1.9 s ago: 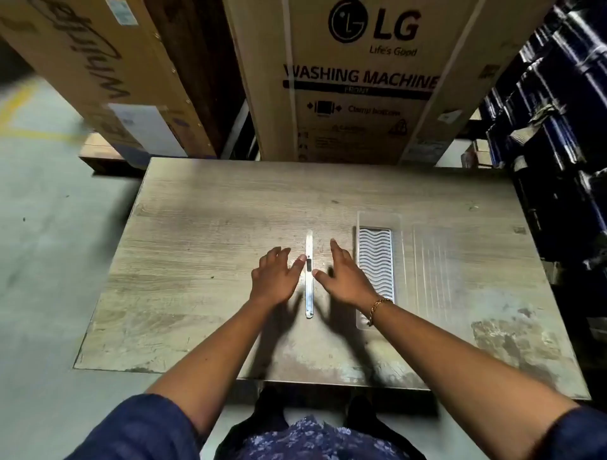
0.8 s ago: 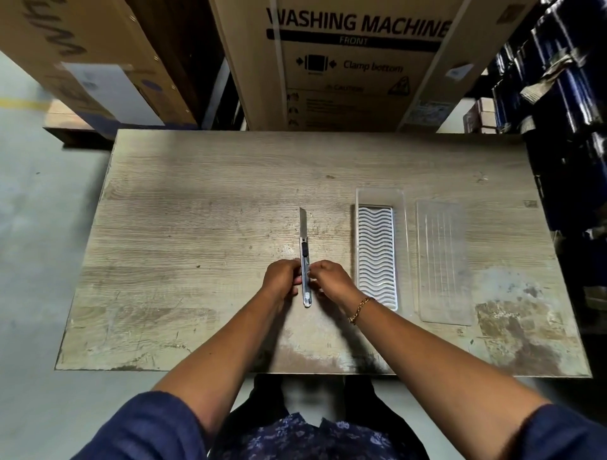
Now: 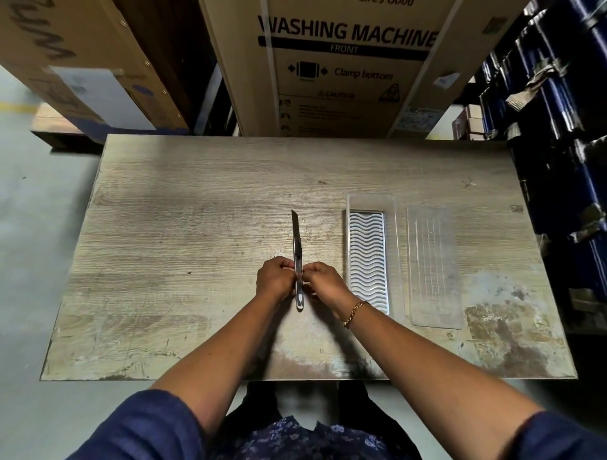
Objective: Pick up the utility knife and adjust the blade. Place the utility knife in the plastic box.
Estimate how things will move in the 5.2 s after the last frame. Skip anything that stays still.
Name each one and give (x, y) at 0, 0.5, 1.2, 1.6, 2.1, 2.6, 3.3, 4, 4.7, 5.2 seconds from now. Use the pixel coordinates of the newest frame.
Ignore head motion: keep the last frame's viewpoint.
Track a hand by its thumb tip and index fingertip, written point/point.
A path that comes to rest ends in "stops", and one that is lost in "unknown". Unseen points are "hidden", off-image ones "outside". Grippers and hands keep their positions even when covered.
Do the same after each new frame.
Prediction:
silver utility knife: (298, 267) (307, 237) (312, 229) (312, 229) (312, 229) (312, 225) (336, 240) (377, 264) stops
left hand: (296, 276)/(299, 270) (302, 248)/(304, 238) (307, 232)/(311, 223) (306, 231)/(312, 222) (308, 232)/(313, 221) (307, 230)/(310, 218) (331, 239)/(335, 231) (378, 253)/(388, 257) (371, 233)/(384, 259) (370, 231)/(383, 257)
right hand: (296, 275)/(296, 277) (308, 223)/(305, 220) (312, 209)/(310, 204) (313, 214)/(309, 206) (313, 228)/(308, 218) (316, 243)/(311, 229) (343, 231)/(334, 222) (384, 255)/(373, 251) (368, 253)/(364, 255) (367, 252)/(369, 247)

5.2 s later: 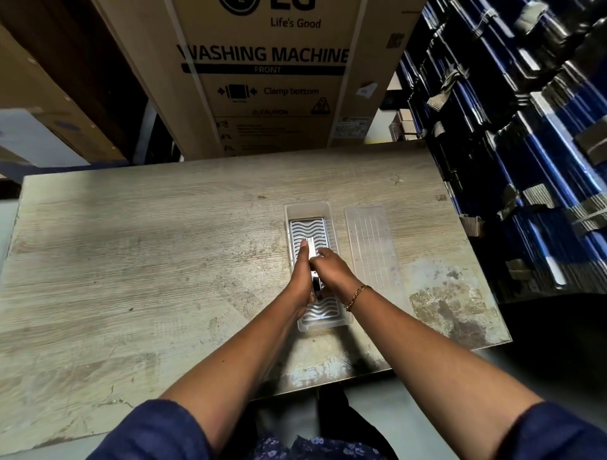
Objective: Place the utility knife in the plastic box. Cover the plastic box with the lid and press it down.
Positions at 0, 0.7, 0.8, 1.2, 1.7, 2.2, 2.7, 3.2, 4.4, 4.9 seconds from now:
clear plastic lid: (374, 255) (374, 255) (374, 255) (374, 255) (374, 255) (380, 262) (388, 249) (347, 225) (319, 267) (319, 266)
left hand: (305, 237)/(326, 260) (305, 236)/(329, 257) (307, 235)/(328, 258) (314, 240)/(332, 257) (355, 236)/(354, 243) (362, 242)/(355, 268) (372, 232)/(366, 253) (330, 242)/(332, 243) (300, 298)/(298, 284) (298, 296)/(297, 281)
right hand: (305, 258)/(312, 253) (306, 258)/(314, 252) (307, 257)/(314, 251) (310, 252)/(313, 246) (386, 244)/(379, 241) (398, 278)/(397, 279) (412, 274)/(407, 265) (375, 255)/(371, 239) (349, 294)/(343, 280) (348, 293)/(343, 279)

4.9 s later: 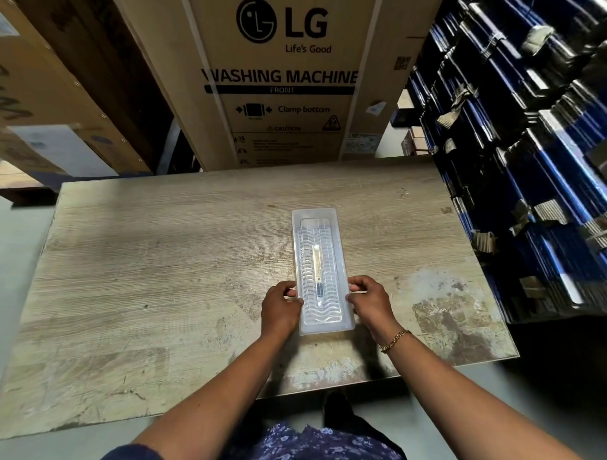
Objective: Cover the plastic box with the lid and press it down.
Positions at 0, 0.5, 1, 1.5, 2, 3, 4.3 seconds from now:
left hand: (301, 298)/(300, 284) (309, 292)/(295, 273) (316, 296)/(307, 267) (316, 294)/(307, 266) (313, 265)/(303, 238) (312, 241)/(302, 214) (293, 248)/(277, 218)
right hand: (350, 299)/(345, 284) (342, 288)/(348, 269) (325, 293)/(331, 263) (326, 292)/(331, 263) (323, 264)/(329, 236) (320, 240)/(327, 214) (330, 248)/(340, 214)

